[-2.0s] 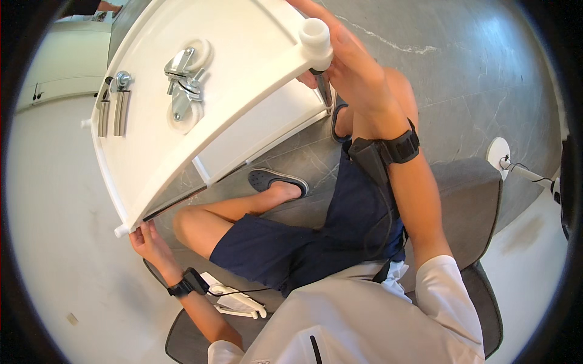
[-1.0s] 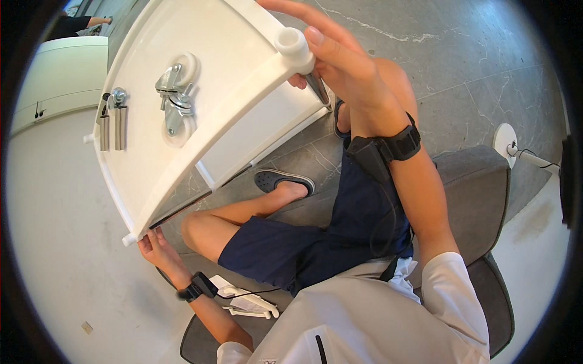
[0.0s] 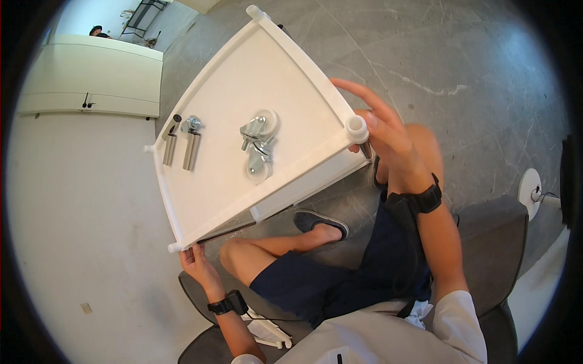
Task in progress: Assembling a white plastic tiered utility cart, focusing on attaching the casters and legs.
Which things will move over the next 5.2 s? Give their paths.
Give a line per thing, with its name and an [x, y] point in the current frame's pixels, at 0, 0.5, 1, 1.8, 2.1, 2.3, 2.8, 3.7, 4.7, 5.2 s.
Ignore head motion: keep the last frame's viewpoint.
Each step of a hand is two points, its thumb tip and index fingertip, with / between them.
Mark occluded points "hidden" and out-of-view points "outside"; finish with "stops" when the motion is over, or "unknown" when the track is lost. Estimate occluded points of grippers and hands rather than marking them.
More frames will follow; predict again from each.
white plastic cart top tray: [246, 136] [248, 136] [235, 149] [228, 154] [228, 154] [230, 154] [230, 154] [238, 150] [223, 160] [256, 97]
white plastic cart handle: [271, 329] [271, 329] [271, 329] [271, 329] [271, 329] [271, 329] [271, 329] [271, 329] [271, 329] [267, 317]
left hand: [193, 245]/[186, 238] [194, 244]/[187, 237] [192, 248]/[188, 242] [192, 252]/[187, 246] [191, 252]/[187, 246] [191, 251]/[187, 246] [192, 251]/[187, 245] [192, 252]/[185, 246] [222, 295]/[219, 290] [284, 324]/[281, 326]
right hand: [367, 116]/[334, 86] [369, 106]/[338, 81] [290, 33]/[285, 26] [273, 41]/[265, 29] [271, 42]/[266, 32] [273, 40]/[266, 31] [270, 40]/[268, 31] [268, 37]/[263, 32] [335, 33]/[327, 23] [419, 34]/[411, 28]

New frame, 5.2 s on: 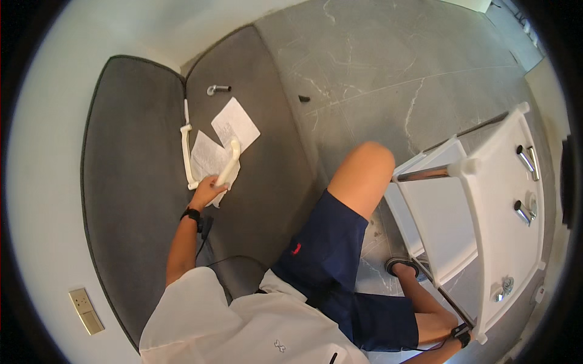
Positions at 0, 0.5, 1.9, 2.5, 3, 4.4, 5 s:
white plastic cart handle: [229, 164] [194, 147] [177, 171] [234, 121] hidden outside outside
white plastic cart handle: [187, 157] [187, 157] [182, 161] [301, 103] [477, 280] [472, 214] [430, 133]
left hand: [226, 188]/[221, 182] [194, 168]/[190, 165] [187, 169]/[190, 167] [276, 173]/[272, 151] [380, 311]/[398, 294] [378, 267]/[397, 241] [363, 212]/[373, 171]
right hand: [488, 311]/[492, 304] [413, 256]/[408, 251] [491, 308]/[493, 302] [489, 321]/[493, 320] [367, 338]/[392, 318] outside/[459, 362] outside

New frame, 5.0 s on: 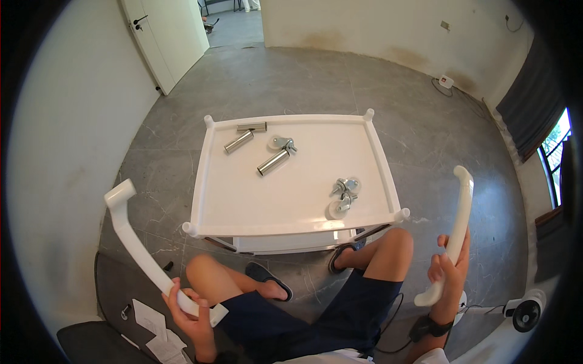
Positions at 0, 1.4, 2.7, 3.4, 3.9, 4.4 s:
white plastic cart handle: [458, 232] [408, 141] [407, 148] stops
white plastic cart handle: [143, 259] [175, 249] [153, 195] [166, 161] [167, 163] [171, 161]
left hand: [203, 301]/[178, 283] [202, 277]/[191, 264] [162, 234]/[143, 211] [163, 193]/[155, 173] [164, 186]/[160, 167] [168, 185]/[162, 167]
right hand: [453, 258]/[471, 226] [416, 143]/[406, 143] [417, 208]/[416, 202] stops

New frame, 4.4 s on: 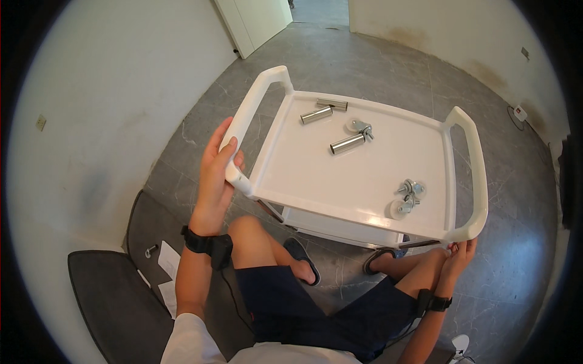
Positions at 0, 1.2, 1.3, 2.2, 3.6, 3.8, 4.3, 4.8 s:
caster wheel with metal tube attached: [150, 250] [150, 250] [150, 250] [150, 250] [182, 232] [264, 253] [332, 242] [338, 246]
left hand: [235, 139]/[232, 121] [238, 143]/[231, 123] [237, 143]/[232, 123] [174, 277]/[167, 277] [167, 249]/[172, 250] [235, 266]/[241, 267] [319, 255]/[330, 239] [323, 257]/[330, 244]
right hand: [465, 235]/[466, 232] [464, 234]/[465, 229] [465, 234]/[467, 228] [488, 221]/[487, 214] [486, 270]/[487, 262] [419, 270]/[422, 258] [356, 252]/[355, 234] [353, 248]/[351, 232]

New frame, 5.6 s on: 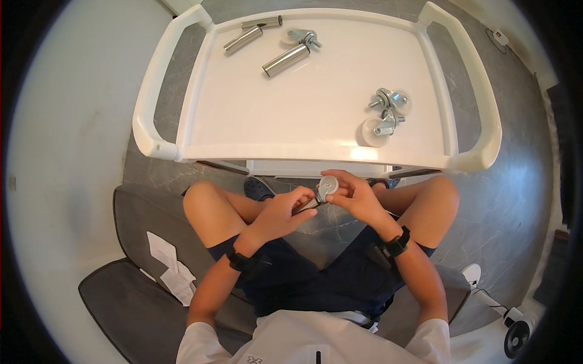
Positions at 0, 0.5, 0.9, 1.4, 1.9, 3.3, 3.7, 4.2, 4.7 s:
caster wheel with metal tube attached: [321, 194] [299, 180] [311, 191] [310, 193] [308, 200] [312, 199] [312, 201] [314, 205] [316, 203]
left hand: [314, 211]/[311, 200] [302, 191]/[294, 184] [309, 204]/[305, 193] [308, 207]/[303, 196] [308, 213]/[302, 202] [311, 212]/[306, 201] stops
right hand: [329, 198]/[322, 173] [355, 176]/[343, 187] [352, 175]/[332, 184] [354, 173]/[342, 195] [362, 168]/[350, 157] [356, 171]/[349, 151] [371, 162]/[363, 179] [342, 182]/[341, 162] [347, 174]/[334, 165]

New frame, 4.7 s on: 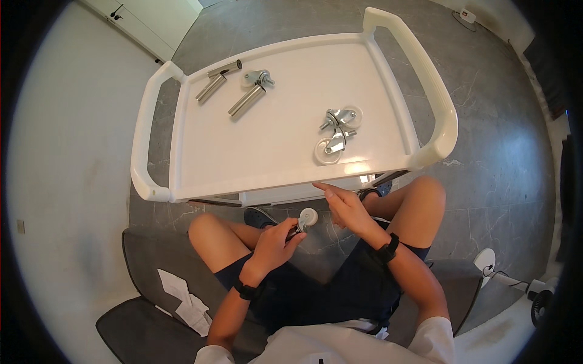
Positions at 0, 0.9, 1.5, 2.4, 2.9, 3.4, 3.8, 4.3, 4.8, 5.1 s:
right hand: [326, 192]/[316, 186] [331, 187]/[324, 177] [328, 190]/[318, 183] [325, 191]/[314, 184] [311, 228]/[304, 215] [312, 235]/[305, 220] [311, 231]/[308, 218] [312, 229]/[311, 218] stops

